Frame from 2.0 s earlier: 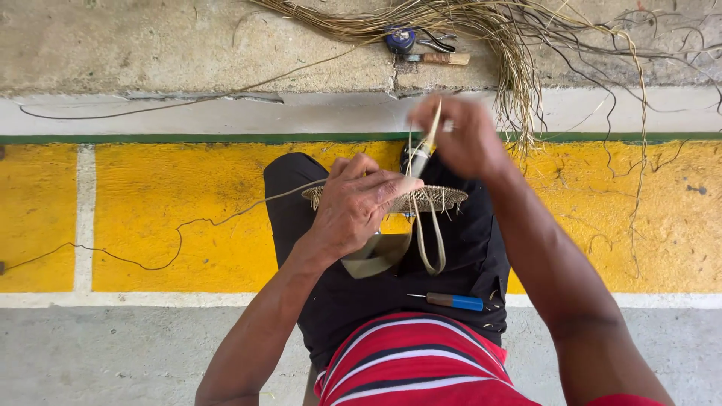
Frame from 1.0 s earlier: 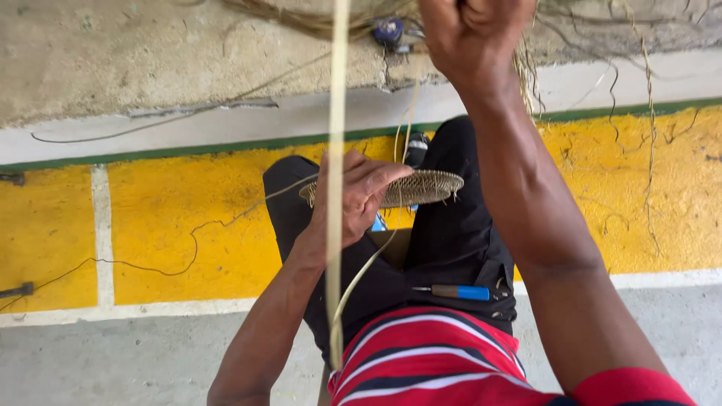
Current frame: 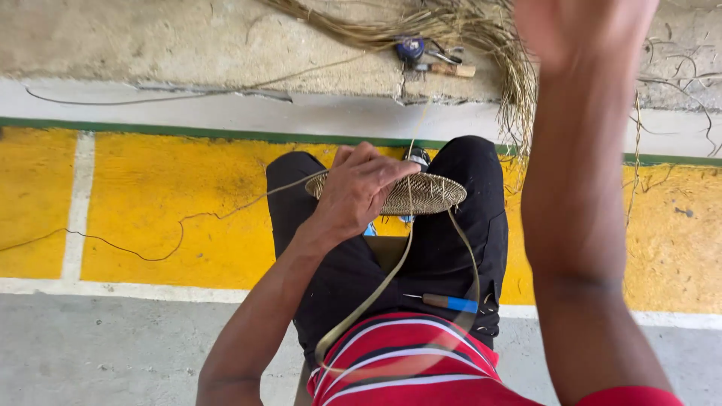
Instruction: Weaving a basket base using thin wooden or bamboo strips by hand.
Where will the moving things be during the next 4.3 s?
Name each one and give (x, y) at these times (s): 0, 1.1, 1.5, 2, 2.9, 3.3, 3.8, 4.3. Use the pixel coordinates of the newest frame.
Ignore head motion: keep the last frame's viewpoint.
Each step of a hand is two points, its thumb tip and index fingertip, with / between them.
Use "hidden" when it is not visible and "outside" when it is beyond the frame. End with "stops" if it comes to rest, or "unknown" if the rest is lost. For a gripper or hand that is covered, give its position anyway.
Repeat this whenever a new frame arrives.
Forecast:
thin pale weaving strip: (389, 280) (380, 283) (380, 282) (425, 240) (409, 254) (423, 250) (421, 255) (417, 219)
left hand: (395, 183)/(417, 165) (402, 179)/(412, 154) (403, 181)/(410, 157) (407, 185)/(409, 176) (404, 192)/(423, 174) stops
right hand: outside/(496, 10) (415, 186)/(417, 178) (412, 191)/(415, 181) (428, 152)/(429, 167) (423, 51)/(428, 73) (421, 129)/(440, 152) (420, 156)/(416, 163) (416, 111)/(405, 127)

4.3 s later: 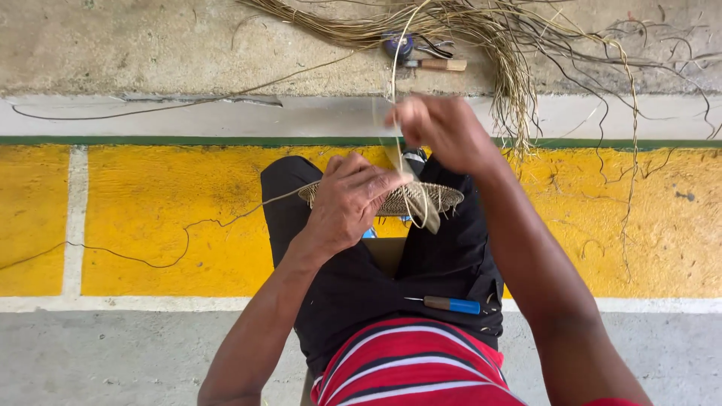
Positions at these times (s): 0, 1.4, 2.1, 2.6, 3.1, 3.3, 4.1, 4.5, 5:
thin pale weaving strip: (411, 217) (364, 255) (399, 254) (403, 262) (389, 280) (389, 279) (410, 277) (408, 278) (415, 274)
left hand: (392, 192)/(410, 174) (396, 196)/(397, 174) (386, 200)/(410, 179) (385, 190)/(408, 166) (391, 179)/(399, 155) (389, 180)/(398, 155) (391, 180)/(397, 156) (391, 179)/(397, 157) (391, 187)/(397, 172)
right hand: (402, 107)/(393, 123) (405, 185)/(391, 178) (401, 142)/(400, 154) outside (415, 199)/(416, 192) (415, 194)/(418, 189) (414, 192)/(417, 189) (412, 188)/(416, 186) (448, 159)/(442, 148)

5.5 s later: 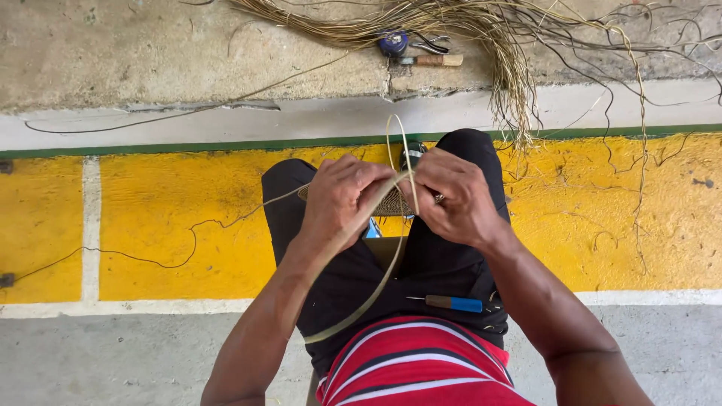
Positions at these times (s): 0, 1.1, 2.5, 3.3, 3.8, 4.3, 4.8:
round woven basket base: (379, 195) (387, 200) (402, 189) (381, 203) (382, 204) (377, 203) (375, 200)
thin pale weaving strip: (391, 268) (420, 257) (384, 129) (422, 249) (411, 252) (411, 262) (412, 273)
left hand: (389, 187)/(392, 175) (385, 194)/(403, 180) (387, 180)/(389, 159) (391, 199)/(418, 179) (401, 200)/(420, 182) (391, 185)/(408, 168) (386, 179)/(395, 154)
right hand: (409, 178)/(420, 187) (399, 167)/(400, 168) outside (419, 155)/(409, 152) (425, 125)/(421, 139) unknown

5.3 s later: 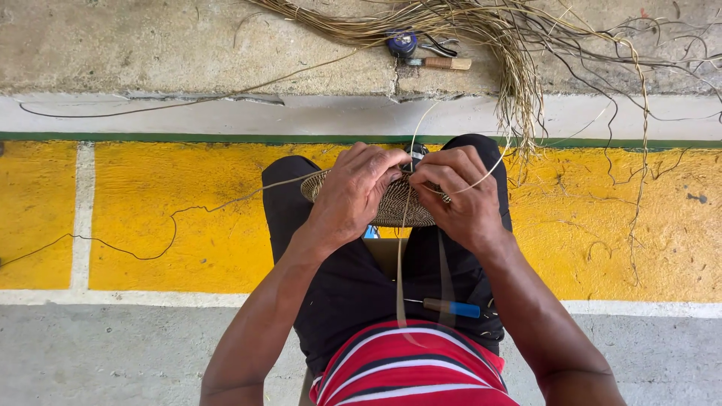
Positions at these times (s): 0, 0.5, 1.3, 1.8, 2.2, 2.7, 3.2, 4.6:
round woven basket base: (384, 197) (388, 198) (393, 202) (399, 205) (395, 202) (400, 202) (402, 201) (398, 208)
thin pale weaving strip: (399, 273) (405, 272) (457, 270) (434, 262) (448, 247) (439, 264) (429, 251) (438, 267)
left hand: (396, 178)/(407, 156) (401, 181)/(407, 168) (401, 200)/(421, 188) (400, 205)/(420, 191) (399, 209)/(421, 195) (404, 206)/(426, 191) (407, 202)/(424, 190) (406, 208)/(405, 190)
right hand: (413, 184)/(417, 175) (422, 189)/(423, 173) (439, 183)/(435, 180) (418, 77)/(418, 85) (419, 128)/(414, 133) (425, 177)/(422, 171) (418, 99)/(406, 121) (426, 198)/(414, 194)

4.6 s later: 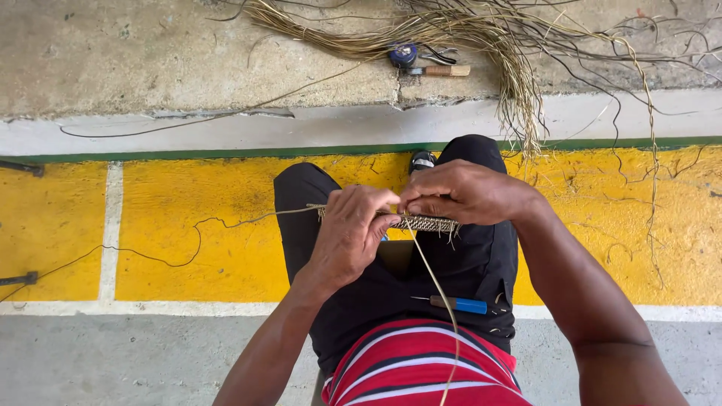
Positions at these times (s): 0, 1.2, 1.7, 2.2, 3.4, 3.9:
round woven basket base: (391, 220) (382, 206) (372, 214) (371, 214) (372, 212) (373, 229)
thin pale weaving strip: (433, 276) hidden (411, 285) (408, 289) (405, 284) (424, 270)
left hand: (399, 220)/(396, 202) (393, 206)/(394, 194) (388, 196)/(394, 183) (387, 193)/(392, 179) (391, 189)/(386, 184) (385, 232)/(376, 220)

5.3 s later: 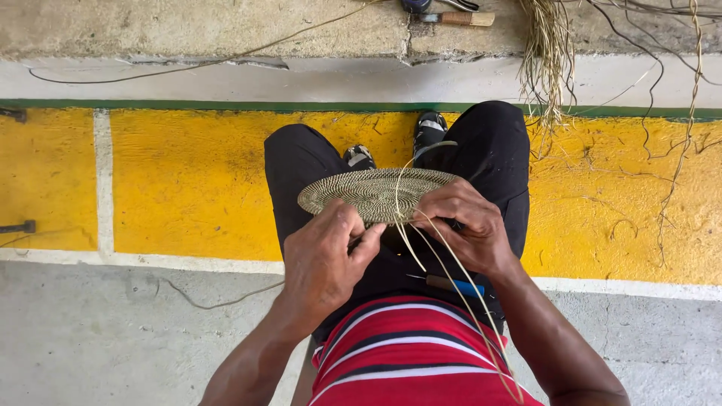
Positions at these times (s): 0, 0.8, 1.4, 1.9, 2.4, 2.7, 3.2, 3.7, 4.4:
round woven basket base: (385, 196) (374, 196) (376, 198) (374, 188) (376, 188) (377, 183) (380, 183) (377, 187) (376, 188)
thin pale weaving strip: (442, 265) (437, 259) (436, 250) (456, 262) (430, 245) (427, 247) (443, 236) stops
left hand: (384, 229)/(357, 240) (387, 225)/(363, 225) (383, 215)/(363, 207) (402, 184)/(401, 169) (405, 172)/(407, 159) (405, 172)/(425, 154) (406, 176)/(428, 160) (405, 180)/(428, 161) (408, 185)/(428, 167)
right hand: (417, 226)/(421, 217) (406, 219)/(423, 203) (430, 211)/(435, 198) (436, 182)/(435, 166) (434, 146)/(436, 163) (448, 151)/(443, 140) (448, 32)/(444, 43) (432, 80)/(437, 95) (424, 129)/(431, 135)

